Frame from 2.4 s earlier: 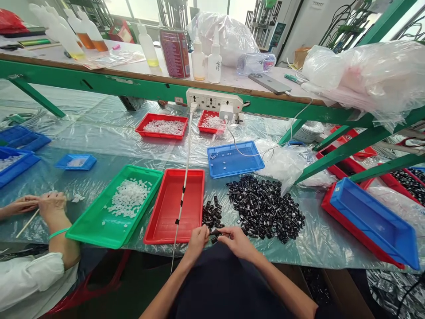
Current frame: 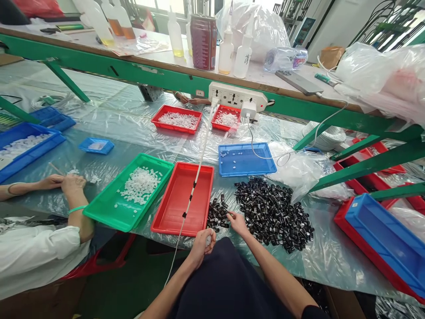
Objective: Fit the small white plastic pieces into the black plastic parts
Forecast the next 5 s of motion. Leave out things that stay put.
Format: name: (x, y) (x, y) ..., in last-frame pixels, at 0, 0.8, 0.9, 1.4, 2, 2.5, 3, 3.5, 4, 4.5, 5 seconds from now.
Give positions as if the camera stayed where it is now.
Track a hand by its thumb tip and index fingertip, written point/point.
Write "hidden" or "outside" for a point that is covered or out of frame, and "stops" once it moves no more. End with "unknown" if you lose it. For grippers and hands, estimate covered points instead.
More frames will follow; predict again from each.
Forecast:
handful of small white plastic pieces: (209, 240) (205, 239) (205, 238) (216, 236) (214, 237) (213, 239) hidden hidden hidden (222, 241) (223, 237)
small black plastic part: hidden hidden hidden hidden (249, 230) (246, 231) (232, 234) (229, 239) (232, 241) (235, 238) (242, 244)
left hand: (212, 229)/(214, 240) (210, 231)/(214, 236) (211, 230)/(214, 236) (219, 228)/(219, 236) (219, 228)/(213, 241) (220, 227)/(221, 234) (228, 229)/(219, 242) (227, 241)/(221, 248) (227, 240)/(222, 249) (227, 234)/(225, 244) (230, 225)/(230, 236)
right hand: (228, 214)/(227, 213) (219, 218)/(219, 219) (220, 220)/(218, 222) (215, 240)/(217, 237) (249, 233)/(253, 230) (247, 233)/(247, 231) (231, 239)/(229, 234) (230, 243)/(225, 240) (234, 244)/(228, 242) (235, 240)/(230, 236) (241, 232)/(239, 246)

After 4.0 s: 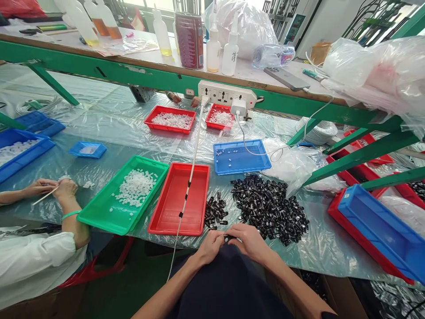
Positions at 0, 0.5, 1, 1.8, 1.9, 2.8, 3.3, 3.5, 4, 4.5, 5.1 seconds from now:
handful of small white plastic pieces: hidden (219, 238) (220, 234) hidden hidden hidden (206, 232) (207, 231) (205, 239) (201, 234) (204, 232)
small black plastic part: (228, 237) (231, 234) (238, 239) (228, 241) (227, 239) hidden hidden hidden hidden hidden hidden
left hand: (224, 237)/(219, 246) (223, 230)/(222, 241) (226, 221)/(227, 232) (225, 242)/(224, 248) (224, 239)/(221, 246) (203, 227)/(202, 236) (210, 223)/(211, 233) (212, 220)/(211, 233) (208, 225)/(208, 237) (205, 223)/(207, 230) (208, 216)/(206, 229)
right hand: (230, 240)/(225, 238) (231, 236)/(226, 233) (236, 228)/(235, 241) (229, 245)/(233, 247) (227, 243)/(233, 245) (228, 200)/(228, 209) (239, 220)/(238, 221) (228, 219)/(228, 217) (215, 215)/(216, 216) (210, 218)/(210, 220) (243, 226)/(243, 228)

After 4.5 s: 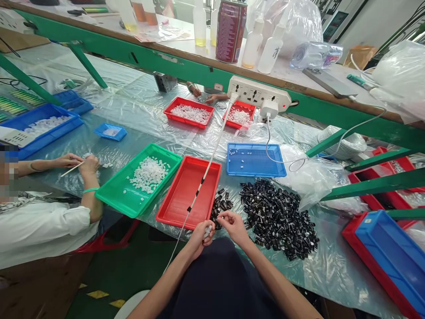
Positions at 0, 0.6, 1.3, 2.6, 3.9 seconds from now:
handful of small white plastic pieces: (207, 232) (210, 231) (218, 233) hidden hidden
small black plastic part: hidden hidden (240, 233) (228, 229) (237, 223)
left hand: (213, 222)/(213, 229) (216, 216)/(212, 228) (224, 221)/(219, 234) (227, 230)/(222, 240) (218, 226)/(215, 237)
right hand: (218, 217)/(217, 219) (249, 231)/(248, 234) (240, 234)/(238, 233) (229, 232)/(225, 229) (234, 223)/(234, 220)

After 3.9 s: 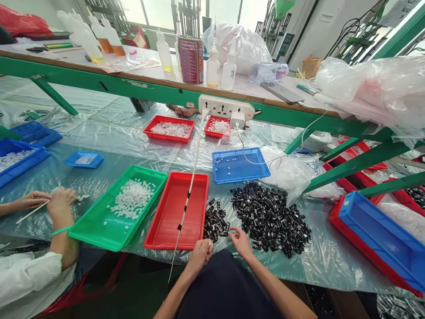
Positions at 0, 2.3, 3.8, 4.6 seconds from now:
handful of small white plastic pieces: hidden hidden (208, 248) (232, 240)
left hand: (211, 238)/(210, 251) (224, 247)/(221, 257) (212, 236)/(214, 246) (237, 224)/(234, 239)
right hand: (229, 232)/(229, 229) (229, 249)/(222, 247) (244, 229)/(244, 224) (247, 220)/(245, 220)

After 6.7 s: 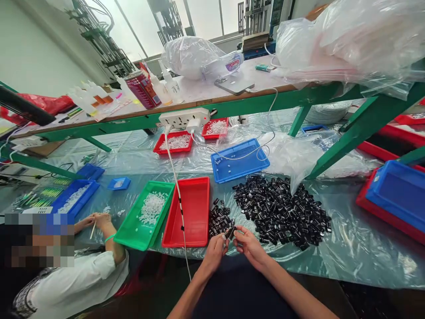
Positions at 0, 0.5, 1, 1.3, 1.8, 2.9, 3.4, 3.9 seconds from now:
small black plastic part: (230, 233) (251, 214) (271, 222) (258, 217) (237, 230) hidden hidden hidden
left hand: (225, 235)/(226, 243) (219, 200)/(220, 205) (219, 159)/(222, 161) (239, 207)/(239, 213) (233, 233)/(232, 241) (222, 241)/(219, 242) (226, 252)/(226, 250) (235, 244)/(235, 244)
right hand: (234, 232)/(234, 230) (255, 214)/(255, 214) (275, 220)/(272, 223) (261, 216)/(260, 219) (238, 227)/(237, 228) (226, 219)/(227, 220) (266, 241)/(261, 233) (265, 241)/(262, 238)

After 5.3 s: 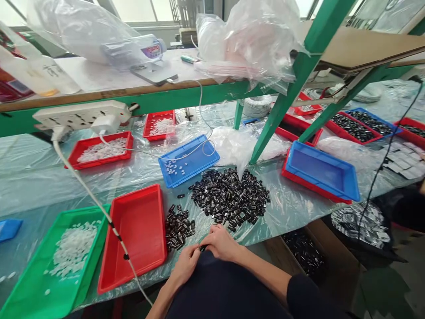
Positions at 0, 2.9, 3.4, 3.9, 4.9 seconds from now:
small black plastic part: (201, 248) hidden (193, 235) (197, 231) hidden

